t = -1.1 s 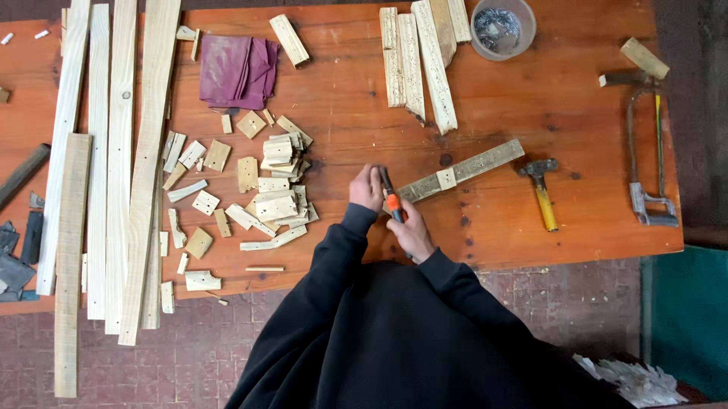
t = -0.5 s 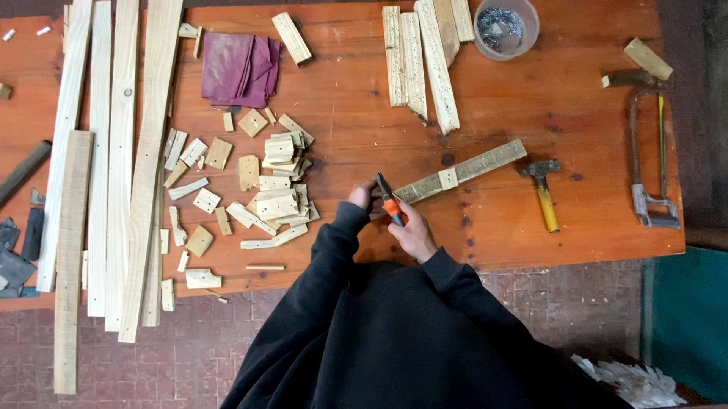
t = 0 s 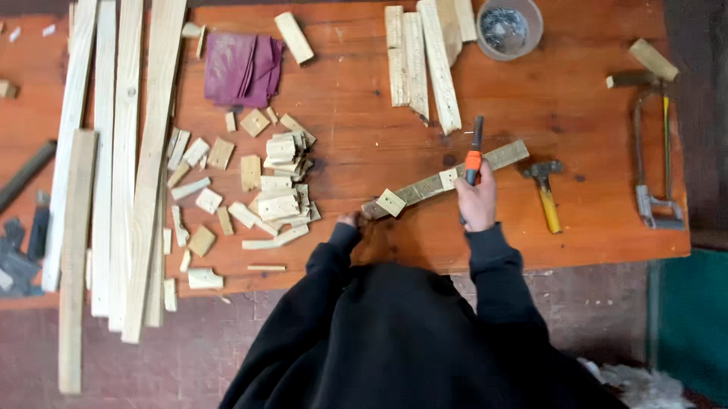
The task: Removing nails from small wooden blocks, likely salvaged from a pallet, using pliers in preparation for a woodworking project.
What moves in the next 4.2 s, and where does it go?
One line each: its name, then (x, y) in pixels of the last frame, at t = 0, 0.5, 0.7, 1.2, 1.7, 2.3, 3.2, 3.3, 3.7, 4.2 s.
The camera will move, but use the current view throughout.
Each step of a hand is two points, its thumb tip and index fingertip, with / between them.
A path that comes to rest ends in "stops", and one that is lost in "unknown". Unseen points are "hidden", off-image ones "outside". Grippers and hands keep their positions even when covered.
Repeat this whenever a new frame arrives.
pliers with orange and grey handles: (473, 160) (433, 196) (432, 206) (432, 213) (418, 216) (384, 215) (410, 210) (417, 206) (464, 185) (526, 150)
small square wooden block: (390, 202) (390, 202) (388, 205) (389, 206) (371, 203) (279, 190) hidden hidden hidden hidden
small metal nail: (470, 133) (420, 173) (418, 184) hidden hidden hidden (394, 192) (400, 189) (424, 161) hidden
left hand: (359, 212)/(363, 215) (369, 187)/(369, 199) (380, 197)/(374, 196) (391, 213)/(390, 187) (369, 215)/(369, 191) (287, 203)/(275, 180) (392, 192)/(391, 187) (399, 188)/(397, 186) (426, 162)/(422, 161) (474, 78)/(469, 79)
right hand: (459, 183)/(465, 174) (427, 217)/(427, 205) (426, 224)/(427, 213) (427, 233)/(428, 218) (413, 236)/(413, 218) (377, 234)/(381, 212) (405, 231)/(404, 210) (412, 228)/(410, 210) (455, 194)/(455, 179) (518, 153)/(516, 145)

